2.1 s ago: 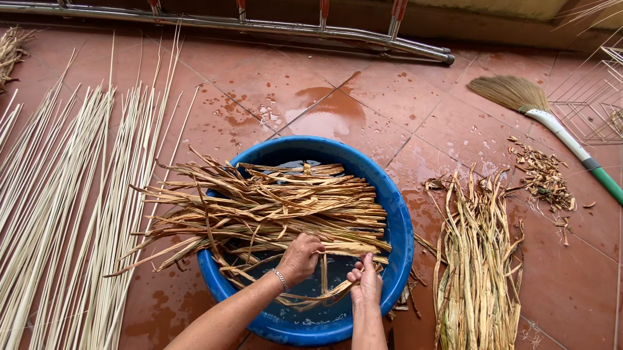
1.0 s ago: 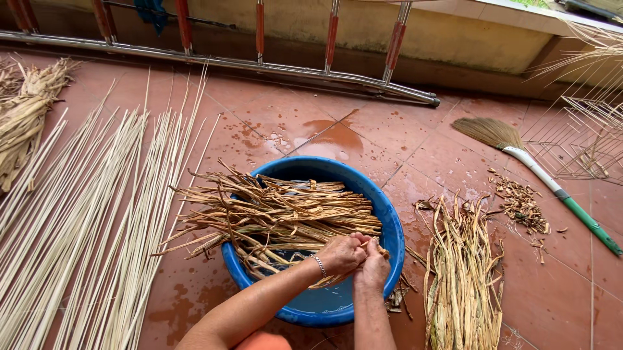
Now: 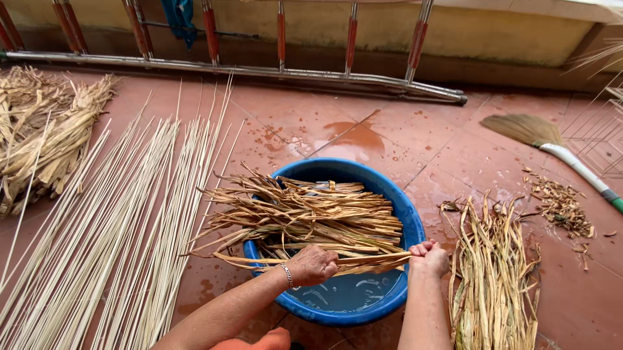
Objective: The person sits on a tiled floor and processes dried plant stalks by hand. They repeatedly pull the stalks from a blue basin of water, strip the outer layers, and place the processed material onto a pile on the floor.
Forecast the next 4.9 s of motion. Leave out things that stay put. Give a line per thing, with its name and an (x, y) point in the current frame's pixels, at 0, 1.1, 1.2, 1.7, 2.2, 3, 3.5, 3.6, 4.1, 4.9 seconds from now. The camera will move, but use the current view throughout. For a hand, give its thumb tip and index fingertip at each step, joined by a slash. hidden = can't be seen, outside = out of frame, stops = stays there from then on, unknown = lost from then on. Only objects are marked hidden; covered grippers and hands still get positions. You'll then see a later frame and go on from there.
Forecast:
bundle of dried tan stalks: (336, 263) (362, 264) (356, 266) (325, 291) (332, 291) (328, 287) (319, 270) (326, 275) (345, 283) (312, 306)
left hand: (331, 264)/(325, 265) (313, 274)/(325, 255) (320, 284)/(330, 260) (321, 256)/(319, 254) (328, 268)/(327, 270) (358, 249)/(359, 256) (357, 258)/(353, 264) (355, 271)/(349, 275) (321, 282)/(319, 285) (322, 284)/(323, 273)
right hand: (441, 242)/(435, 241) (446, 252)/(437, 250) (425, 253)/(417, 252) (373, 270)/(371, 272) (378, 259)/(374, 262) (363, 244)/(355, 242) (376, 249)/(367, 249) (393, 258)/(384, 257) (439, 274)/(431, 273) (345, 274)/(344, 273)

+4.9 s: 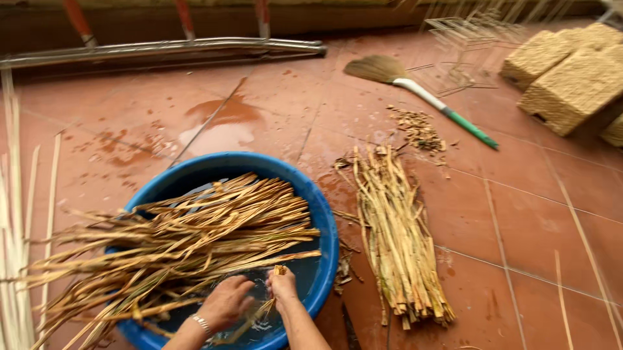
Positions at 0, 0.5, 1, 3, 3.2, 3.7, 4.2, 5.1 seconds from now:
bundle of dried tan stalks: (248, 323) (249, 304) (264, 302) (282, 263) (273, 265) (284, 277) (266, 282) (274, 301)
left hand: (250, 300)/(248, 285) (247, 312)/(244, 306) (259, 286)/(275, 270) (300, 263)/(295, 263) (300, 263)/(296, 264) (287, 275)/(280, 278) (256, 297)/(252, 300) (258, 303)/(246, 304)
right hand: (273, 270)/(272, 269) (310, 242)/(307, 252) (303, 246)/(298, 252) (278, 254)/(274, 258) (271, 251)/(265, 255) (303, 247)/(296, 250) (363, 219)/(356, 221) (320, 238)/(320, 240)

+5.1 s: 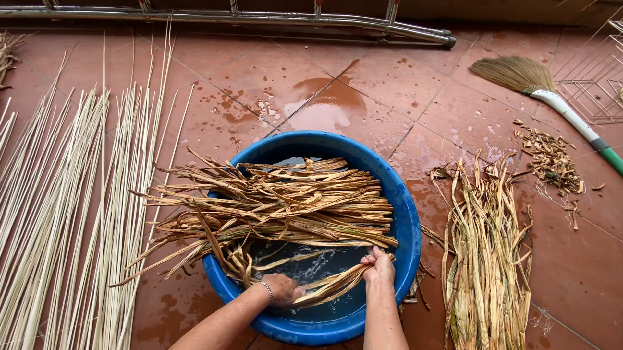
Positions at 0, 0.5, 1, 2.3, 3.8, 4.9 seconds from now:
bundle of dried tan stalks: (316, 293) (299, 310) (306, 307) (317, 280) (302, 306) (332, 265)
left hand: (302, 291)/(291, 287) (331, 258)/(328, 254) (334, 254)/(332, 259) (264, 276)/(268, 273) (330, 250)/(332, 256) (287, 267)/(281, 275)
right hand: (375, 245)/(376, 247) (334, 251)/(333, 248) (338, 248)/(334, 248) (408, 239)/(401, 245) (338, 249)/(336, 248) (448, 249)/(440, 251)

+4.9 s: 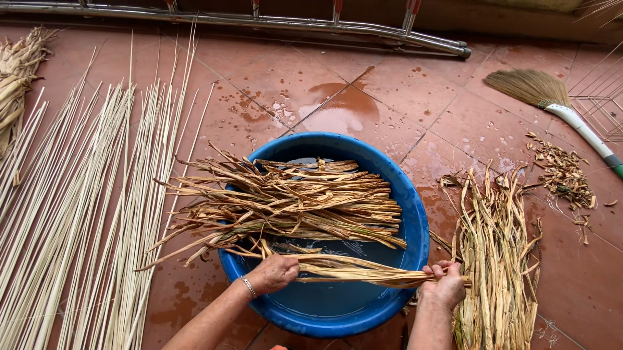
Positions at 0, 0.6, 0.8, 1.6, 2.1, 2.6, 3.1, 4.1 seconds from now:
bundle of dried tan stalks: (341, 269) (310, 291) (315, 299) (324, 296) (320, 302) (335, 280) (346, 274) (368, 260)
left hand: (297, 268)/(290, 274) (318, 238)/(322, 234) (320, 233)/(323, 230) (360, 253)/(362, 256) (357, 263)/(352, 265) (360, 284)/(353, 285) (346, 291)/(339, 292) (293, 280)/(312, 243)
right hand: (458, 262)/(450, 263) (344, 261)/(346, 258) (354, 256)/(353, 255) (363, 254)/(362, 252) (364, 253)/(360, 255) (416, 254)/(409, 257) (459, 258)/(455, 260) (449, 226)/(444, 232)

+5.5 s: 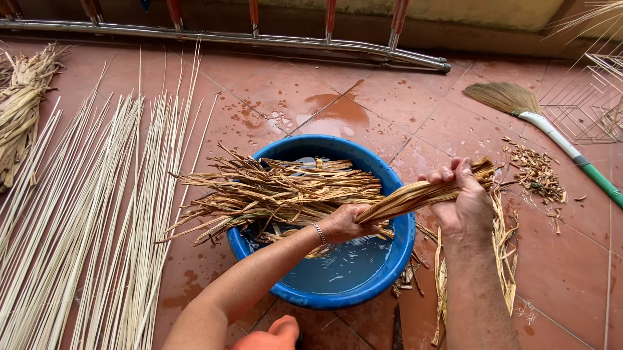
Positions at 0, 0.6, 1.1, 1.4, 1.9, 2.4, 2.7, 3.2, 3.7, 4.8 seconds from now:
bundle of dried tan stalks: (389, 206) (325, 124) (353, 163) (371, 268) (364, 304) (504, 207) (478, 267) (474, 246) stops
left hand: (380, 228)/(381, 222) (345, 119)/(352, 126) (364, 179)/(359, 180) (370, 275)/(368, 271) (309, 284)/(310, 279) (498, 191)/(572, 190) (369, 266)/(369, 265) (269, 282)/(272, 275) (298, 252)/(301, 246) (312, 252)/(314, 254)
right hand: (471, 157)/(457, 160) (415, 268)/(414, 258) (397, 267)/(400, 253) (390, 278)/(398, 240) (414, 349)/(415, 322) (488, 287)/(495, 285) (468, 292)/(501, 278) (484, 293)/(503, 287) (462, 312)/(485, 306) (332, 242)/(330, 245)

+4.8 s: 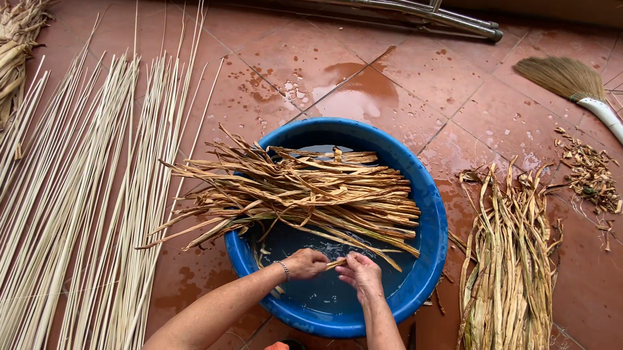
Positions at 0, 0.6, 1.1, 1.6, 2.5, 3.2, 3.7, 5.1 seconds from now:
long dried tan stalk: (310, 267) (317, 277) (342, 277) (372, 268) (313, 265) (315, 280) (309, 285) (336, 269)
long dried tan stalk: hidden hidden hidden hidden hidden (327, 254) (316, 264) (337, 260)
left hand: (326, 265)/(327, 266) (355, 263)/(347, 272) (361, 277)/(353, 280) (327, 265)/(320, 269) (320, 301)/(322, 300) (336, 252)/(334, 254) (318, 267)/(317, 270) (321, 271)/(315, 275)
right hand: (350, 254)/(347, 255) (363, 250)/(352, 250) (429, 247)/(426, 244) (504, 274)/(504, 271) (384, 262)/(379, 255) (381, 257)/(374, 256) (372, 254)/(368, 252) (470, 267)/(465, 260)

